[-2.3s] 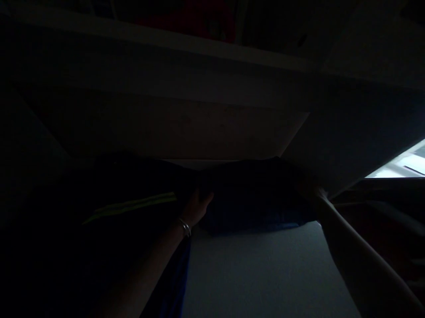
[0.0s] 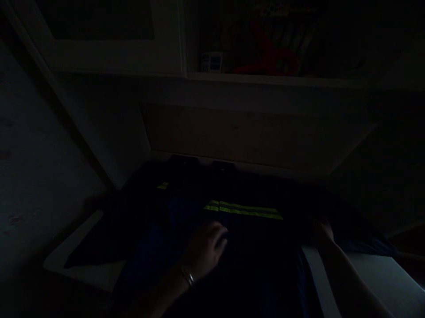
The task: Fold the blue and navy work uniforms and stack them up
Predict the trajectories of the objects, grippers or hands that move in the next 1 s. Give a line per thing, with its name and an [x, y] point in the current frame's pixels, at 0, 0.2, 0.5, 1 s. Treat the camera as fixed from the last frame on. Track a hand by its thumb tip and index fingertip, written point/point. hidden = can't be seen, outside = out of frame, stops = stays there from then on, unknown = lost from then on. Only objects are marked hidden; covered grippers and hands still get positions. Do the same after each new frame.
left hand: [225, 242]/[230, 232] [190, 215]/[192, 205] [144, 186]/[143, 187] [148, 176]/[146, 174]

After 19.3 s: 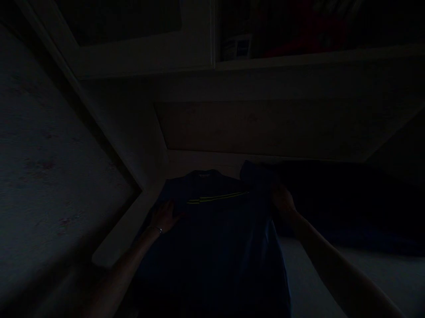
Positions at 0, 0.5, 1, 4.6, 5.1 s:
blue work shirt with thin yellow stripes: [212, 243] [216, 234] [219, 227] [213, 204] [243, 196]

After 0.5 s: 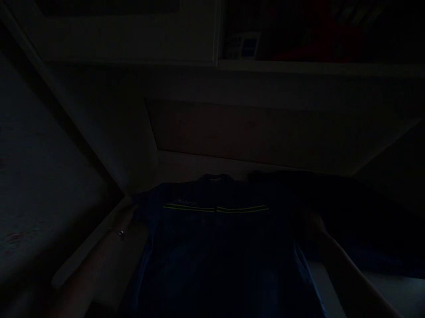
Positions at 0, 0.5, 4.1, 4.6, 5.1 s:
blue work shirt with thin yellow stripes: [206, 249] [209, 239] [204, 216] [238, 210] [321, 219]

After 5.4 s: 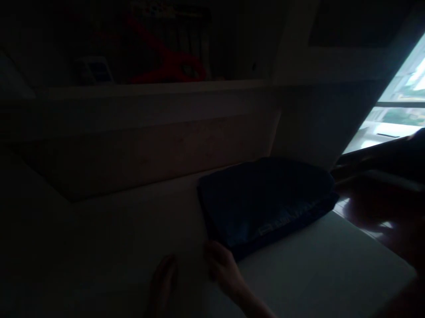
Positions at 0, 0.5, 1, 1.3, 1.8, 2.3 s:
left hand: [175, 259]/[175, 257] [177, 259]/[178, 260] [179, 260]/[180, 265] [180, 260]/[177, 271] [180, 259]/[177, 270] [181, 258]/[180, 266]
right hand: [204, 252]/[201, 249] [180, 260]/[184, 273] [177, 266]/[181, 283] [176, 266]/[180, 283] [177, 266]/[177, 283] [178, 271]/[174, 282]

